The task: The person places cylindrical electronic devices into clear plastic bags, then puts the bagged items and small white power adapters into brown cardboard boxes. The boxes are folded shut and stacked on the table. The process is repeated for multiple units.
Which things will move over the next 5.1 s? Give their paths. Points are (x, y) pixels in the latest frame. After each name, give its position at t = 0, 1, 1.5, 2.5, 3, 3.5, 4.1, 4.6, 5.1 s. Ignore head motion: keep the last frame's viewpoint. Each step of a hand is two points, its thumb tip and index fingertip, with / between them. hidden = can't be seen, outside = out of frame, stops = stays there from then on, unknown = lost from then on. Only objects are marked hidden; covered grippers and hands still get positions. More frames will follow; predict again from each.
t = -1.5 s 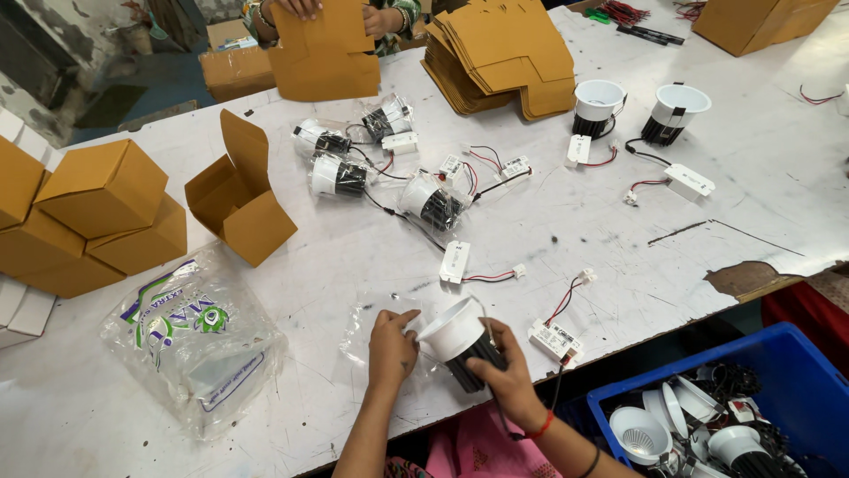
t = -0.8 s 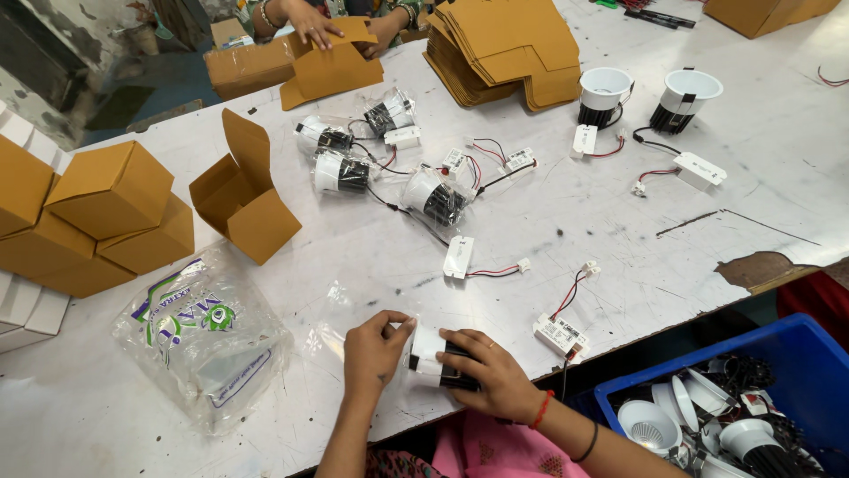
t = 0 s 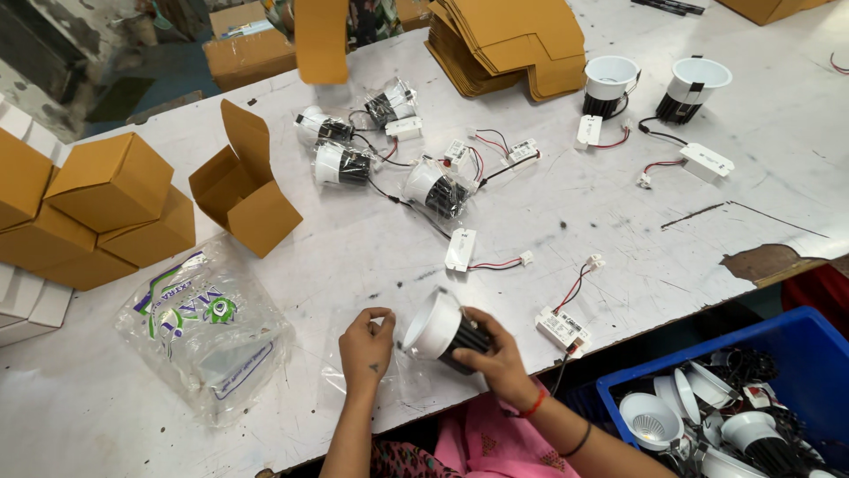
white and black cylindrical downlight: (447, 333) (445, 431) (491, 355) (447, 366) (426, 336) (419, 324) (427, 312) (488, 281) (529, 298)
small clear plastic bag: (356, 365) (361, 377) (394, 367) (371, 358) (384, 343) (391, 332) (422, 312) (488, 284) (532, 300)
white power adapter with wires: (562, 331) (562, 331) (562, 331) (562, 331) (559, 330) (550, 331) (538, 332) hidden hidden
brown cardboard box: (245, 194) (245, 194) (245, 194) (245, 194) (245, 194) (245, 194) (245, 194) (245, 194) (308, 232)
left hand: (391, 318)/(389, 319) (403, 336)/(407, 328) (404, 333)/(407, 323) (409, 342)/(408, 338) (430, 357)/(428, 348) (435, 345)/(433, 335) (425, 348)/(419, 351) (328, 235)/(284, 215) (354, 250)/(352, 248)
right hand: (458, 355)/(463, 311) (475, 442)/(440, 406) (503, 362)/(485, 325) (452, 396)/(445, 350) (433, 356)/(444, 318) (431, 332)/(443, 308) (449, 315)/(451, 312) (521, 284)/(504, 277) (573, 290)/(546, 282)

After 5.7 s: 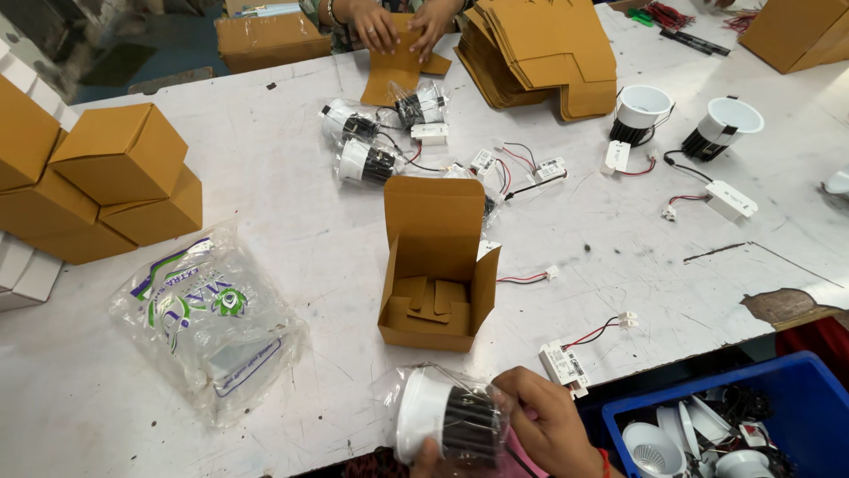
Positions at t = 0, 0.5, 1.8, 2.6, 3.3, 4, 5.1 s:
white and black cylindrical downlight: (448, 418) (433, 399) (423, 303) (429, 315) (423, 311) (425, 301) (430, 319)
small clear plastic bag: (444, 417) (434, 400) (425, 302) (433, 312) (426, 310) (426, 302) (430, 317)
white power adapter with wires: (562, 366) hidden (467, 448) (475, 426) stops
brown cardboard box: (435, 285) (435, 285) (416, 284) (423, 292) (420, 286) (421, 277) (429, 289)
left hand: (429, 430)/(466, 399) (462, 420)/(457, 390) (388, 325)/(376, 297) (389, 331)/(375, 299) (388, 335)/(374, 301) (387, 343)/(370, 303) (413, 324)/(381, 287)
right hand: (498, 400)/(497, 398) (479, 441)/(475, 392) (446, 309)/(441, 270) (460, 293)/(461, 271) (439, 337)/(419, 281) (431, 325)/(407, 268) (458, 318)/(451, 316)

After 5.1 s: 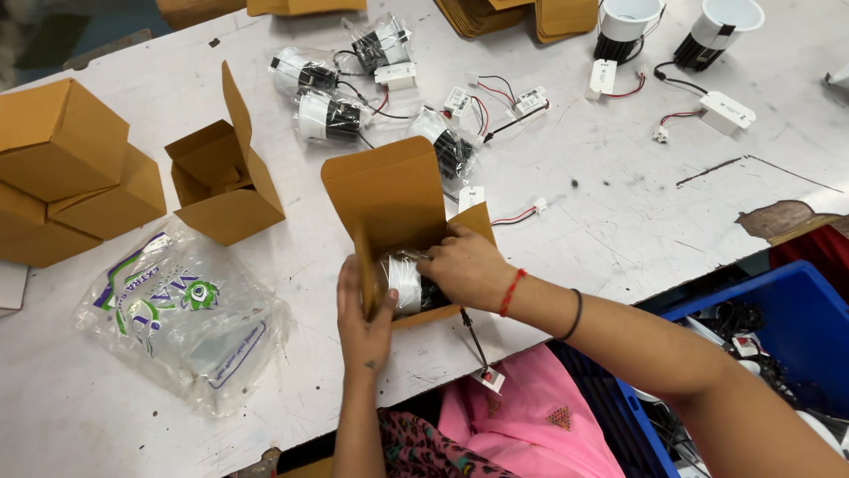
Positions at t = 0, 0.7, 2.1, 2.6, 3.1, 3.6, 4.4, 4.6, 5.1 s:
white and black cylindrical downlight: (414, 281) (416, 279) (402, 285) (400, 276) (406, 288) (409, 285) (419, 280) (419, 288) (401, 292)
left hand: (395, 289)/(357, 255) (385, 292)/(359, 263) (376, 302)/(362, 274) (384, 281)/(356, 253) (366, 291)/(356, 265) (371, 294)/(358, 269) (387, 295)/(356, 269) stops
right hand: (442, 276)/(435, 275) (441, 297)/(431, 265) (412, 285)/(395, 247) (404, 274)/(393, 243) (411, 281)/(407, 252) (439, 261)/(421, 254) (448, 261)/(443, 253) (455, 273)/(442, 258) (425, 293)/(390, 265)

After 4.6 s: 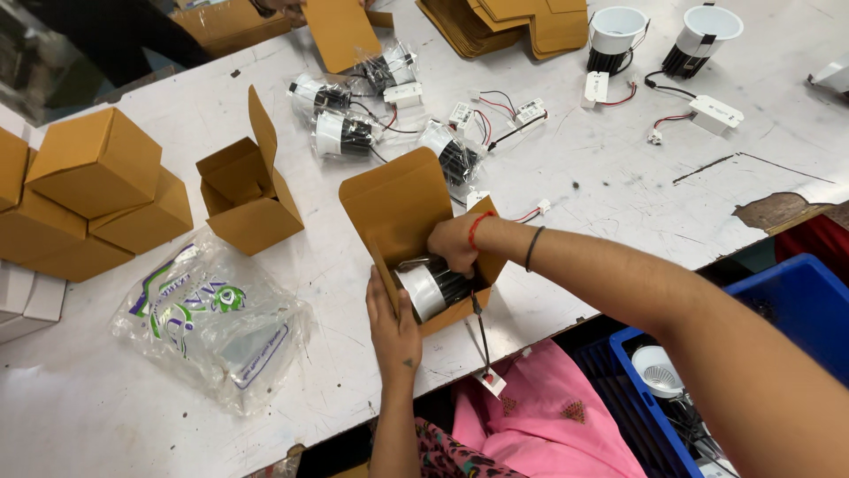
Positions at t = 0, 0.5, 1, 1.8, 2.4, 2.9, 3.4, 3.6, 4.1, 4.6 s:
white and black cylindrical downlight: (435, 284) (416, 286) (421, 293) stops
small clear plastic bag: (435, 281) (416, 283) (421, 292) stops
white power adapter with wires: (490, 381) (490, 381) (490, 381) (564, 405) (442, 253) (426, 268) (438, 268) (438, 268) hidden hidden
left hand: (402, 287)/(375, 264) (401, 286)/(373, 268) (400, 281)/(375, 261) (455, 311)/(403, 282) (469, 336)/(394, 275) (432, 314)/(396, 277) (453, 297)/(422, 271) (447, 296)/(409, 264) (438, 309)/(428, 290) (369, 250)/(359, 239)
right hand: (468, 270)/(456, 256) (441, 288)/(406, 264) (499, 418)/(507, 396) (562, 426)/(539, 392) (467, 278)/(463, 239) (452, 279)/(453, 276) (465, 227)/(473, 198) (465, 228)/(468, 214) (438, 273)/(432, 269) (425, 251)/(425, 239)

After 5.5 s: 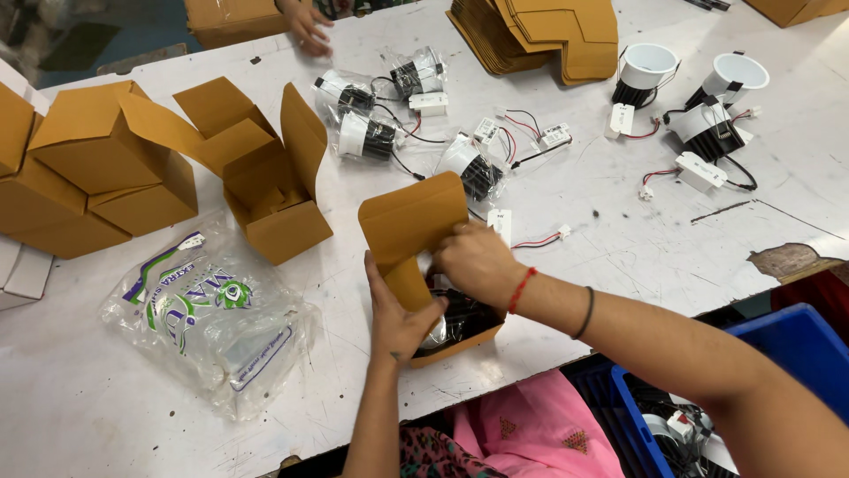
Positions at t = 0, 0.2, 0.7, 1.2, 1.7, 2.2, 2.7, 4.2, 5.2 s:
brown cardboard box: (434, 285) (431, 283) (430, 283) (460, 326) (460, 342) (467, 348) (473, 357) (458, 350) (97, 401)
left hand: (443, 302)/(367, 255) (427, 282)/(379, 251) (426, 286)/(401, 268) (405, 346)/(429, 304) (453, 396)/(425, 301) (482, 409)/(440, 312) (463, 397)/(397, 312) (469, 398)/(437, 367) (162, 409)/(121, 420)
right hand: (447, 271)/(448, 273) (428, 289)/(432, 290) (471, 260)/(459, 234) (492, 289)/(460, 287) (495, 372)/(441, 303) (481, 400)/(452, 336) (479, 350)/(413, 314) (542, 292)/(502, 274) (335, 261)/(327, 222)

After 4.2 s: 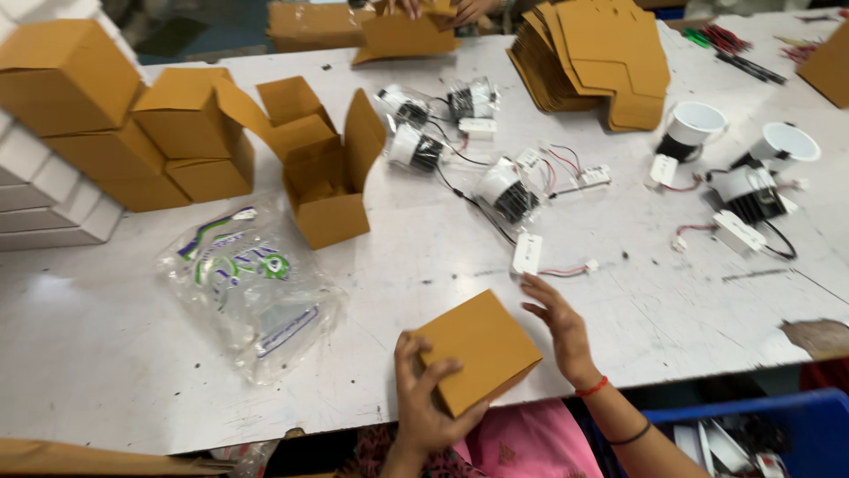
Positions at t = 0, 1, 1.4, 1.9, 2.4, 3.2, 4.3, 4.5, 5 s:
brown cardboard box: (475, 353) (138, 337) stops
brown cardboard box: (328, 189) (328, 189) (341, 196) (345, 198) (446, 230) (455, 286) (454, 284) (450, 283) (454, 288)
bagged white and black downlight: (507, 190) (507, 190) (507, 190) (514, 187) (569, 231) (494, 306) (474, 322) (462, 324) (460, 331)
white power adapter with wires: (594, 175) (594, 175) (594, 175) (594, 175) (605, 178) (587, 282) (577, 291) (577, 291) (567, 293)
left hand: (478, 401)/(452, 364) (192, 356)/(156, 358) (303, 315)/(273, 302) (356, 242)/(351, 227) (465, 304)/(433, 266) (430, 307)/(410, 290) (503, 351)/(483, 301) (492, 378)/(470, 311) (501, 364)/(446, 313)
right hand: (565, 314)/(528, 292) (374, 250)/(373, 214) (388, 250)/(395, 220) (456, 206)/(483, 169) (557, 249)/(587, 222) (523, 345)/(525, 279) (505, 308)/(485, 282) (577, 271)/(606, 255) (553, 306)/(590, 285)

